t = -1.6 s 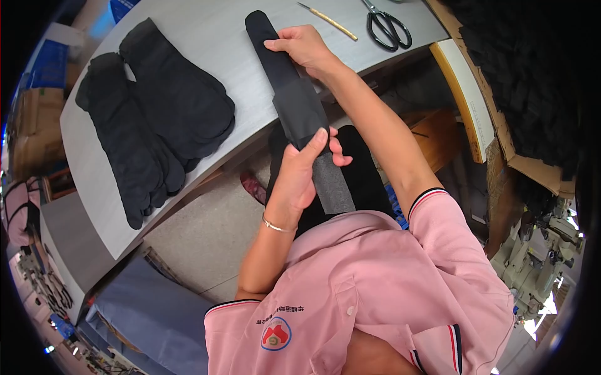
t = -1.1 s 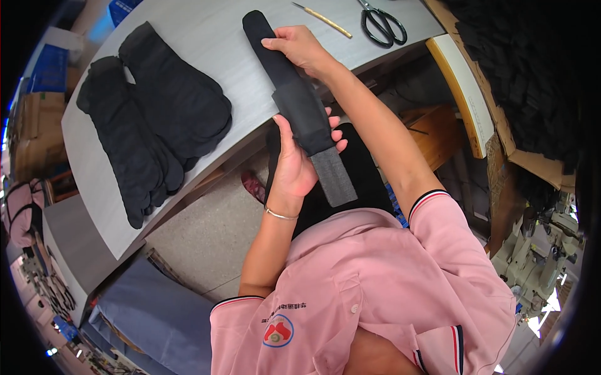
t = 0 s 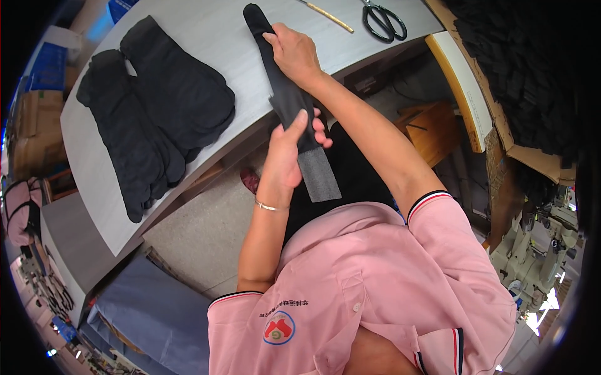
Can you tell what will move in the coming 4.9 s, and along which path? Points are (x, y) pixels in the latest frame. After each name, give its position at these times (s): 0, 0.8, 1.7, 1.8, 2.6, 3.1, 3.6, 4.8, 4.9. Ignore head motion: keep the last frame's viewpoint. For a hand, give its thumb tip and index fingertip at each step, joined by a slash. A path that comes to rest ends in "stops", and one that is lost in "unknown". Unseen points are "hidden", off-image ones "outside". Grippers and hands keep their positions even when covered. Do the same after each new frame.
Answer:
black fabric sleeve: (284, 84) (291, 104) (282, 95) (285, 104) (284, 96) (281, 75) (258, 60) (348, 117) (364, 132)
gray foam strip: (318, 174) (326, 187) hidden hidden hidden hidden hidden hidden hidden
left hand: (304, 114)/(317, 116) (323, 150)/(335, 150) (311, 156)/(325, 149) (316, 179)/(329, 171) (297, 157)/(286, 151) (288, 136)/(283, 134) (298, 121)/(285, 101) (316, 87)/(304, 69) (330, 106)/(318, 84)
right hand: (264, 35)/(277, 38) (262, 34)/(275, 37) (257, 23)/(269, 27) (260, 22)/(269, 27) (265, 40)/(278, 34) (303, 138)/(303, 134) (305, 124)/(314, 142) (390, 156)/(395, 145) (391, 146)/(397, 125)

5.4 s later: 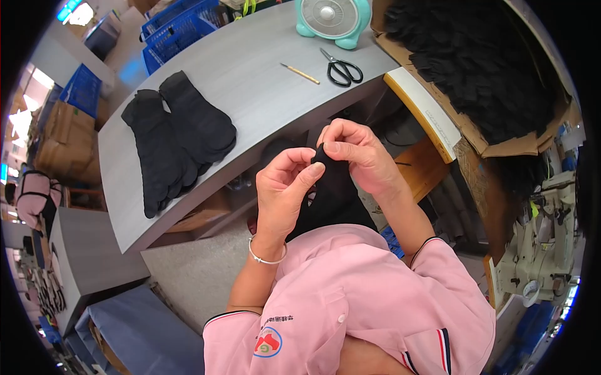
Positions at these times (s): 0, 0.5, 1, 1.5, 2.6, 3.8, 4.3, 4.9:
black fabric sleeve: (336, 183) (333, 204) (304, 177) (275, 147) (316, 167) (285, 153) (285, 155) (293, 158)
wooden-handled awl: (301, 73) (301, 73) (301, 73) (297, 71) (326, 143) (307, 135) (303, 136) (310, 134)
left hand: (320, 168)/(317, 153) (307, 182)/(292, 155) (270, 140)/(275, 128) (242, 124)/(246, 118) (295, 141)/(295, 129) (271, 136)/(264, 125) (273, 135)/(273, 123) (282, 136)/(282, 125)
right hand: (327, 144)/(329, 148) (312, 164)/(307, 168) (285, 146)/(288, 136) (293, 68)/(299, 66) (318, 143)/(314, 134) (297, 135)/(288, 117) (292, 137)/(289, 124) (300, 133)/(297, 121)

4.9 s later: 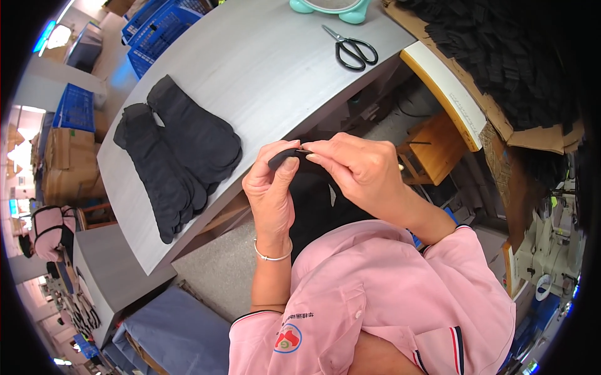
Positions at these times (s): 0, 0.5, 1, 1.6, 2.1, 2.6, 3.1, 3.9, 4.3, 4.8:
black fabric sleeve: (310, 173) (315, 179) (323, 176) (302, 151) (426, 208) (428, 253) (411, 183) (393, 179) (399, 173) (408, 172)
wooden-handled awl: (329, 154) (333, 161) (356, 152) (376, 178) hidden hidden hidden (428, 232) (435, 241) (436, 243)
left hand: (296, 160)/(294, 145) (303, 162)/(301, 148) (304, 157)/(300, 145) (201, 87)/(208, 81) (294, 113)/(296, 109) (263, 155)/(266, 149) (392, 201)/(392, 194) (409, 204)/(409, 196) (414, 220)/(415, 195) (423, 224)/(423, 189)
right hand: (317, 156)/(313, 144) (325, 166)/(318, 151) (320, 151)/(319, 144) (357, 195)/(366, 186) (425, 257)/(426, 259) (416, 282)/(415, 285) (414, 226)/(413, 230) (408, 229)/(406, 236) (415, 236)/(411, 239) (415, 240)/(415, 245)

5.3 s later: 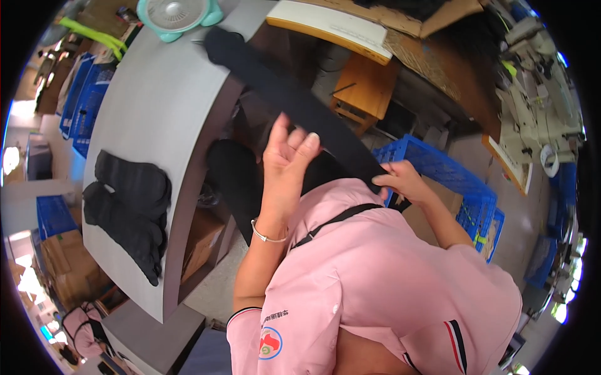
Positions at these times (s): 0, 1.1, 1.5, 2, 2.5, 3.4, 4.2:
wooden-handled awl: hidden (203, 87) (191, 79) stops
gray foam strip: hidden hidden hidden hidden hidden (252, 113) (259, 124)
black fabric sleeve: hidden (124, 156) (124, 156) (124, 156) (124, 156) (124, 156) (134, 143)
left hand: (316, 140)/(300, 108) (175, 176)/(163, 170) (157, 182)/(150, 182) (176, 165)/(163, 162) (174, 163)/(153, 161) (187, 176)/(177, 171) (170, 162)/(171, 157)
right hand: (379, 182)/(383, 186) (190, 96)/(187, 90) (222, 61)/(213, 55) outside outside (187, 134)/(185, 133) (189, 129)/(184, 122)

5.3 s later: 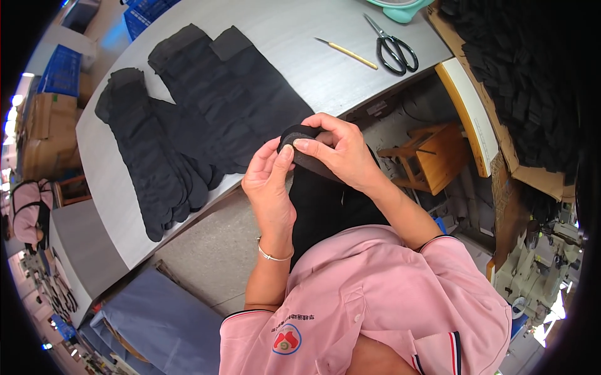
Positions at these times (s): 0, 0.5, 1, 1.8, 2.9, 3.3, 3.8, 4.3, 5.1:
gray foam strip: (321, 163) (324, 162) (336, 167) (346, 171) (398, 167) (356, 156) (414, 163) (367, 160) (407, 184)
black fabric sleeve: (263, 82) (269, 83) (284, 87) (291, 88) (301, 86) (298, 86) (309, 89) (306, 94) (303, 91)
left hand: (287, 149)/(279, 138) (279, 147)/(283, 140) (304, 157)/(309, 151) (316, 157)/(319, 156) (319, 150)/(316, 150) (332, 158)/(330, 155) (355, 168)/(351, 168) (345, 165)/(343, 162) (343, 162)/(338, 162)
right hand: (301, 144)/(300, 128) (306, 149)/(308, 138) (318, 166)/(318, 148) (325, 164)/(334, 159) (334, 153)/(343, 147) (342, 161)/(350, 153) (354, 149)/(364, 146) (355, 164)/(363, 156) (353, 154)/(356, 148)

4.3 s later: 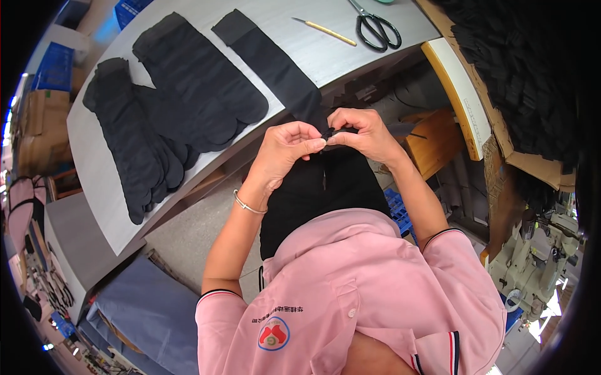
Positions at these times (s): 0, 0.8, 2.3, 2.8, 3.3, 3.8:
gray foam strip: (346, 137) (389, 162) (378, 175) (340, 158) (341, 151) hidden
left hand: (321, 142)/(319, 139) (321, 140)/(316, 140) (331, 125)/(339, 127) (323, 119)/(332, 121) (320, 114)/(334, 116) (328, 115)/(337, 116)
right hand: (332, 141)/(340, 133) (332, 131)/(334, 125) (330, 124)/(335, 119) (333, 120)/(334, 115) (338, 137)/(350, 111) (334, 145)/(323, 122)

